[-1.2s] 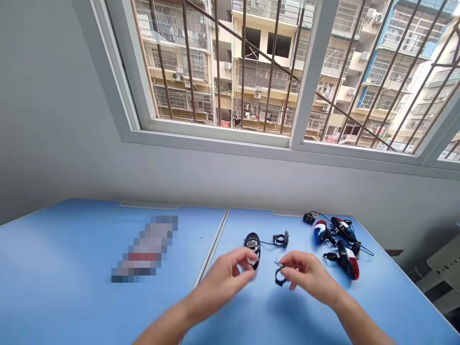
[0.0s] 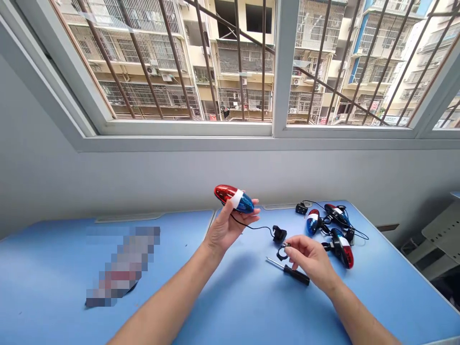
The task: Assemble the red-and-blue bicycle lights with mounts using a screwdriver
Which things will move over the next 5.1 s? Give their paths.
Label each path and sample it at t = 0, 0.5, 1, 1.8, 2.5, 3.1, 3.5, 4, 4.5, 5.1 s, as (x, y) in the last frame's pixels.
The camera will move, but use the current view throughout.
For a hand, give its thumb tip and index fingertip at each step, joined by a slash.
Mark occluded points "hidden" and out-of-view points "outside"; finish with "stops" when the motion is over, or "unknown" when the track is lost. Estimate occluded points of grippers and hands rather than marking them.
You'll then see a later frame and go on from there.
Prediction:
red-and-blue bicycle light with wired switch: (234, 198) (209, 201) (250, 267) (252, 258) (262, 255) (252, 262) (253, 267) (253, 271) (248, 276) (248, 273)
black ring mount clamp: (282, 252) (284, 251) (282, 253) (252, 250) (267, 244) (264, 257) (259, 257) (256, 258) (250, 268) (249, 266)
left hand: (235, 198)/(245, 193) (220, 213)/(220, 204) (248, 281)/(246, 266) (228, 267)/(244, 256) (252, 275)/(256, 259) (249, 282)/(252, 266) (232, 286)/(261, 257) (245, 286)/(259, 260) (236, 287)/(260, 261) (248, 274)/(258, 266)
right hand: (284, 248)/(283, 247) (286, 247)/(285, 247) (283, 251)/(283, 250) (251, 250)/(254, 250) (265, 241)/(269, 243) (265, 252)/(268, 254) (263, 257)/(256, 254) (262, 261)/(255, 254) (253, 271)/(249, 267) (253, 268)/(250, 265)

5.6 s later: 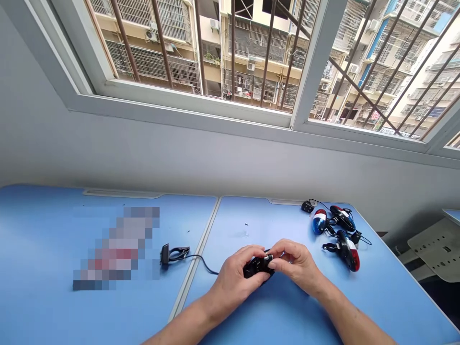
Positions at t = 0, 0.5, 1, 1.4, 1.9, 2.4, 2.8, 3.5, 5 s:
red-and-blue bicycle light with wired switch: (259, 266) (261, 267) (257, 266) (256, 266) (256, 266) (257, 266) (258, 266) (254, 264) (244, 263)
black ring mount clamp: (262, 261) (264, 257) (261, 259) (258, 259) (258, 261) (258, 260) (255, 263) (253, 262) (246, 254)
left hand: (265, 272)/(271, 262) (256, 267)/(270, 268) (253, 266)/(266, 264) (256, 267)/(268, 260) (260, 265)/(270, 260) (260, 265)/(271, 260) (256, 266)/(267, 265) (253, 265)/(265, 266) (248, 258)/(255, 266)
right hand: (269, 262)/(267, 260) (272, 258)/(269, 259) (269, 260)/(265, 259) (267, 259)/(264, 259) (267, 260)/(261, 260) (269, 258)/(263, 251) (272, 238)/(266, 238) (241, 227)/(241, 220) (259, 255)/(248, 257)

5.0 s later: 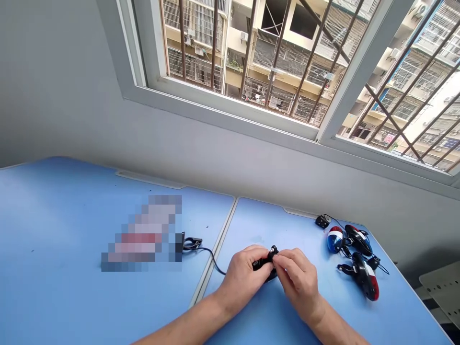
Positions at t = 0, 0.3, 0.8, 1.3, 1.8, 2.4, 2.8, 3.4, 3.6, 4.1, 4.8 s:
red-and-blue bicycle light with wired switch: (264, 267) (267, 267) (268, 267) (268, 267) (272, 269) (271, 269) (274, 264) (267, 252) (265, 252) (271, 263) (269, 264)
black ring mount clamp: (267, 259) (269, 257) (270, 259) (270, 259) (273, 261) (273, 263) (270, 259) (263, 247) (261, 247) (267, 255) (264, 256)
black-handled screwdriver: (312, 289) (312, 289) (312, 289) (312, 289) (312, 289) (312, 289) (312, 289) (310, 275) (322, 245) (311, 250) (293, 251)
left hand: (269, 263)/(276, 273) (270, 263)/(278, 269) (270, 266)/(280, 270) (270, 266)/(280, 272) (274, 268)/(286, 267) (275, 269)/(283, 267) (272, 265)/(277, 262) (267, 251)/(267, 251) (268, 251)/(269, 251) (276, 261)/(277, 263) (273, 261)/(276, 262)
right hand: (281, 262)/(272, 262) (282, 260)/(275, 261) (286, 264)/(273, 262) (288, 267)/(274, 266) (286, 261)/(278, 257) (286, 264)/(278, 262) (301, 272)/(305, 267) (324, 279)/(321, 284) (327, 252)/(322, 257) (321, 244)/(328, 227) (297, 254)/(294, 246)

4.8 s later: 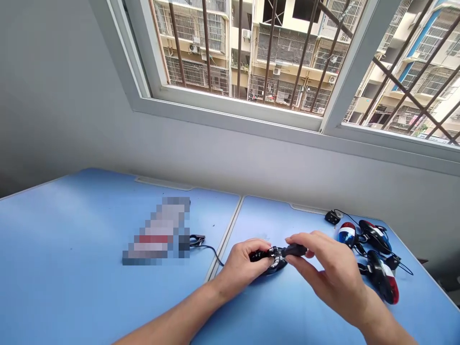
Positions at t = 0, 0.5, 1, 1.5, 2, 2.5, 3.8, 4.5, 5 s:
black-handled screwdriver: (289, 251) (285, 255) (281, 257) (285, 247) stops
right hand: (293, 254)/(288, 245) (289, 257)/(280, 252) (287, 256)/(278, 254) (295, 252)/(283, 232) (293, 249)/(287, 237) (296, 252)/(287, 245) (288, 245)/(285, 233) (297, 251)/(287, 242) (287, 247)/(284, 238)

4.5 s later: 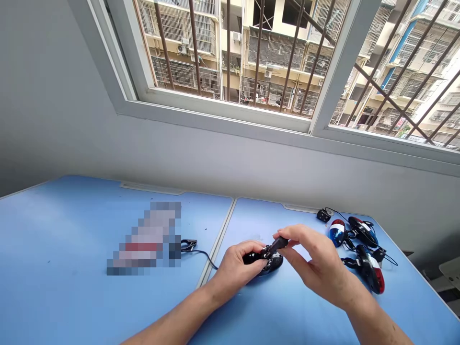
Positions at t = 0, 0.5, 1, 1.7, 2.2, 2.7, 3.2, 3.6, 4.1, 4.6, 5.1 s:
right hand: (287, 249)/(277, 241) (278, 246)/(274, 237) (286, 247)/(281, 244) (286, 246)/(280, 238) (278, 247)/(276, 239) (281, 245)/(278, 239) (281, 251)/(275, 240) (288, 251)/(274, 236) (283, 251)/(273, 245) (276, 251)/(277, 250) (279, 252)/(270, 236)

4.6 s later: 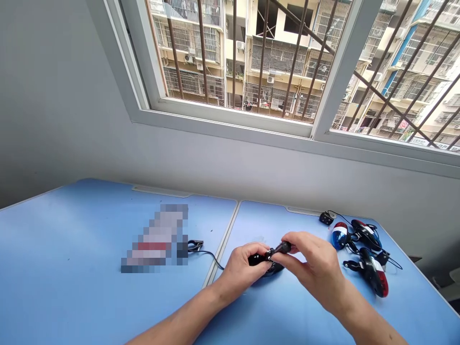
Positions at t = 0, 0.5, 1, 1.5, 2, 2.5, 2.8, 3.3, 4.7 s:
right hand: (279, 250)/(280, 249) (282, 251)/(273, 236) (287, 249)/(274, 242) (285, 248)/(276, 246) (282, 250)/(278, 252) (281, 249)/(279, 252) (281, 249)/(279, 254) (284, 249)/(275, 233) (282, 251)/(283, 252)

